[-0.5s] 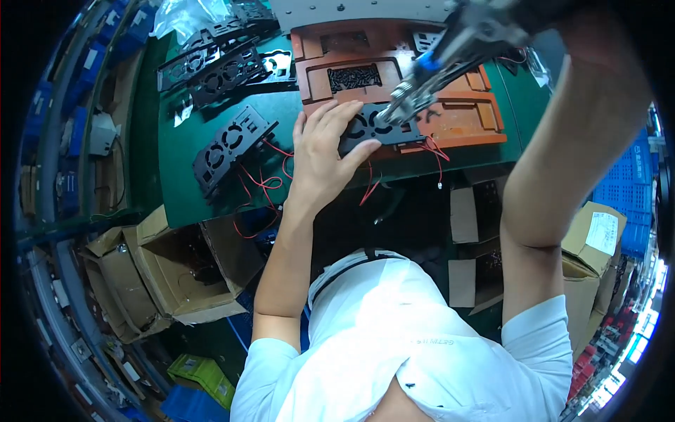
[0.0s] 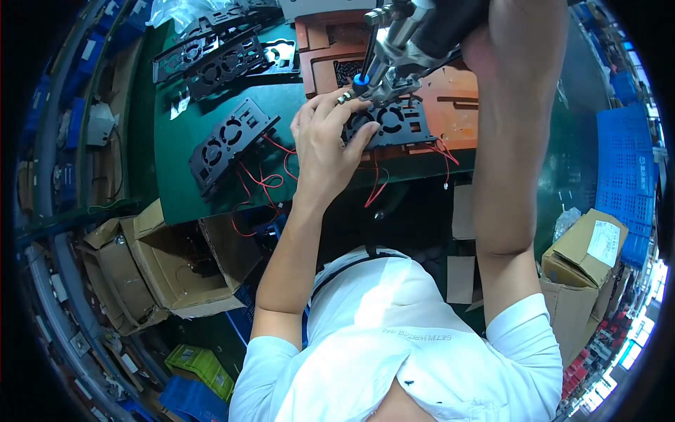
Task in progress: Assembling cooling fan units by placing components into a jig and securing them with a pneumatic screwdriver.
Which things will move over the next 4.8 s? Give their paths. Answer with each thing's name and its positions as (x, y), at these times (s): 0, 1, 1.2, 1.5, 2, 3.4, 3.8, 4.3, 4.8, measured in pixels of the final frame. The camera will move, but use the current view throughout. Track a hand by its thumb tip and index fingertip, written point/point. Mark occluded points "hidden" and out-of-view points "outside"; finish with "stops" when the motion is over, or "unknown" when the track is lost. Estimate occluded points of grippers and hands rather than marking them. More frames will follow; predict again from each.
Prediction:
pneumatic screwdriver: (424, 37) (415, 47) (440, 24) (493, 30) (416, 61) outside hidden hidden hidden
black dual-fan bracket assembly with red wires: (387, 123) (389, 124) (383, 124) (382, 123) (386, 124) (371, 85) (219, 139) stops
left hand: (371, 130)/(363, 106) (369, 141)/(355, 111) (367, 142)/(351, 111) (366, 146)/(348, 117) (365, 148)/(348, 135) (361, 137)/(339, 59) (211, 164)/(189, 127) (343, 301)/(366, 273) (409, 244)/(422, 228)

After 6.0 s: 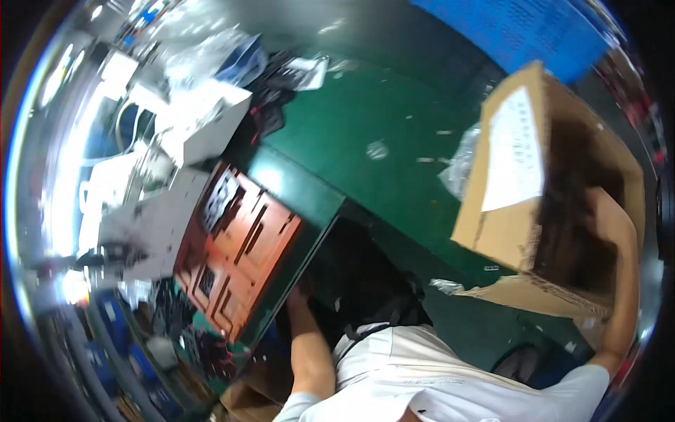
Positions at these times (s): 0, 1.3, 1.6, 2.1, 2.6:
small black cooling fan: (268, 118) (268, 118) (251, 107) (251, 111) (264, 154)
left hand: (273, 285)/(279, 280) (336, 184)/(340, 158) (255, 114)/(251, 92) (251, 111)/(237, 87) (286, 155)/(278, 134)
right hand: (576, 211)/(569, 191) (576, 194)/(568, 178) (565, 194)/(558, 177) (573, 194)/(565, 176) (564, 188)/(558, 169)

